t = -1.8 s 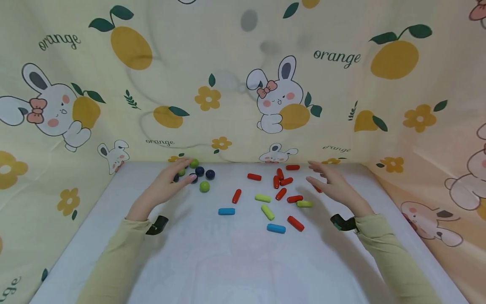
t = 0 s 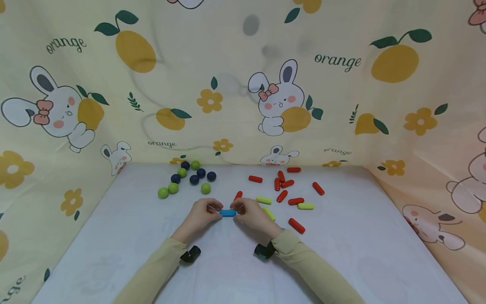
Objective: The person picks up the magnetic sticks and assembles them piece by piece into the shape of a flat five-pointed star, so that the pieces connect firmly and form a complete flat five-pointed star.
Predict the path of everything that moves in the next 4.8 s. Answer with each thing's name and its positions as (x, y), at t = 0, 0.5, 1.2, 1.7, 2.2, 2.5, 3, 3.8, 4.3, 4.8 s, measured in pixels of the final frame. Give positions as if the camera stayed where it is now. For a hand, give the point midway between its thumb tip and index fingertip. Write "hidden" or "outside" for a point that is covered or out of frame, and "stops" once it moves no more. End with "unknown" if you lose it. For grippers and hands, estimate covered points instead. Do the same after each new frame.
blue magnetic stick: (228, 213) (231, 218) (233, 229) stops
green magnetic ball: (206, 188) (206, 188) (206, 188) (206, 188) (207, 192) (205, 201) (212, 218) (218, 225) stops
left hand: (227, 211) (231, 218) (230, 223) (212, 189) (215, 192) (214, 199) (221, 216) (225, 222) stops
right hand: (237, 212) (239, 217) (239, 227) (239, 228) (239, 227) (239, 227) (239, 226) (239, 226) (241, 226) (265, 224)

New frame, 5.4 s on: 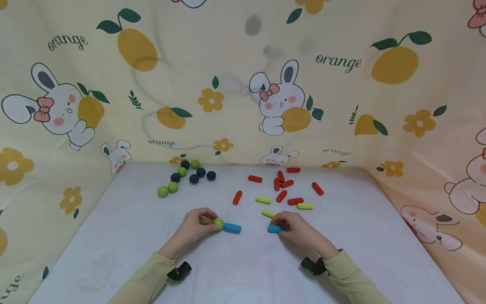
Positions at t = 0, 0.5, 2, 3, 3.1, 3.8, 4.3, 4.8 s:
blue magnetic stick: (232, 227) (233, 230) (231, 234) (233, 227) (233, 226) (236, 219) stops
blue magnetic stick: (276, 229) (259, 218) (229, 216) (222, 214) (220, 216) (220, 225) (222, 229) (225, 233)
green magnetic ball: (218, 223) (219, 224) (219, 225) (219, 226) (220, 227) (231, 230) (236, 231) (239, 230)
right hand: (277, 228) (262, 218) (231, 214) (238, 226) (238, 225) (242, 212) (239, 231) (241, 228)

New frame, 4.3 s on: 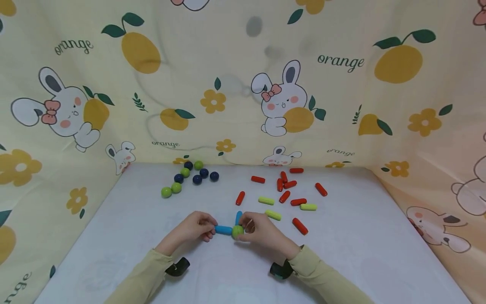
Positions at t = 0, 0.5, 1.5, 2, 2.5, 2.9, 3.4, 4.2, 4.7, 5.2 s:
blue magnetic stick: (223, 230) (227, 234) (234, 239) (235, 238) (237, 241) (237, 242) (237, 241) (236, 239) (236, 239) (233, 237)
green magnetic ball: (238, 231) (242, 230) (248, 231) stops
green magnetic ball: (166, 193) (166, 193) (166, 193) (168, 194) (196, 203) (221, 209) (228, 211) (231, 210) stops
left hand: (220, 226) (222, 223) (176, 180) (175, 192) (201, 199) (225, 206) (233, 207) (220, 197) (186, 179) (176, 177)
right hand: (241, 231) (243, 229) (251, 231) stops

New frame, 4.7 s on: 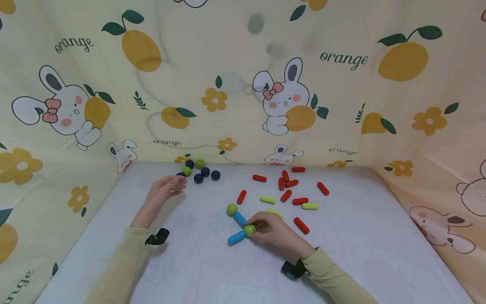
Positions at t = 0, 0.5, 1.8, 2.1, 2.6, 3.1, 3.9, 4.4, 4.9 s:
blue magnetic stick: (240, 220) (241, 220) (242, 220) (242, 220) (242, 220) (243, 224) (243, 230) (241, 238) (235, 243)
blue magnetic stick: (237, 238) (234, 236) (232, 235) (232, 235) (232, 234) (230, 234) (227, 234) (225, 233) (223, 230)
green magnetic ball: (251, 231) (249, 232) (247, 233) (248, 232) (247, 233) (245, 237) (237, 245) (228, 248) (219, 245)
green magnetic ball: (232, 209) (235, 209) (237, 208) (238, 208) (238, 208) (241, 211) (246, 218) (252, 227) (250, 239)
green magnetic ball: (177, 186) (177, 186) (202, 213) (213, 226) (215, 231) (216, 230) (217, 224) (222, 218) (227, 216)
left hand: (187, 177) (177, 176) (210, 211) (219, 224) (220, 229) (221, 228) (223, 220) (229, 217) (233, 215)
right hand: (253, 230) (251, 231) (250, 232) (250, 232) (250, 233) (249, 237) (248, 217) (251, 224) (250, 235)

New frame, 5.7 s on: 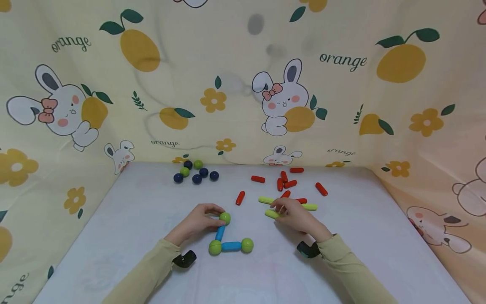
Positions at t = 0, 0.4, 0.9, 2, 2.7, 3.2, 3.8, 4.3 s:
blue magnetic stick: (232, 247) (232, 247) (232, 247) (232, 247) (232, 247) (229, 245) (250, 234) (253, 232)
blue magnetic stick: (220, 233) (220, 233) (220, 233) (220, 233) (220, 233) (217, 232) (228, 239) (234, 241)
green magnetic ball: (215, 247) (215, 247) (215, 247) (215, 247) (215, 247) (213, 249) (241, 248) (248, 245)
green magnetic ball: (247, 245) (247, 245) (247, 245) (247, 245) (247, 245) (245, 243) (256, 223) (258, 216)
green magnetic ball: (225, 219) (224, 218) (224, 218) (224, 218) (224, 220) (220, 220) (216, 232) (219, 235)
yellow-green magnetic stick: (273, 215) (268, 215) (245, 211) (234, 208) (234, 208) (229, 208) (218, 215) (216, 222)
right hand: (277, 214) (273, 215) (249, 210) (237, 206) (243, 203) (245, 241) (259, 224) (250, 214)

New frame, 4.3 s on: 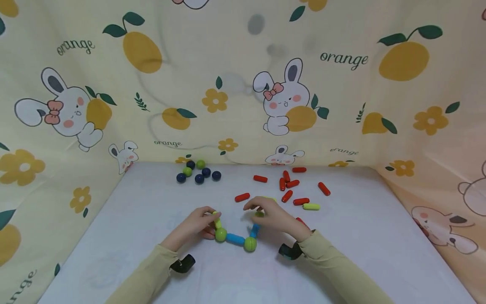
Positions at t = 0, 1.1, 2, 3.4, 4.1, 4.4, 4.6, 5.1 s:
green magnetic ball: (188, 171) (188, 171) (188, 171) (185, 162) (205, 203) (209, 207) stops
left hand: (225, 215) (215, 204) (188, 159) (192, 161) (211, 197) (214, 204) (215, 204) (216, 209)
right hand: (252, 213) (225, 227) (225, 228) (225, 228) (224, 228) (225, 228) (225, 228) (237, 214)

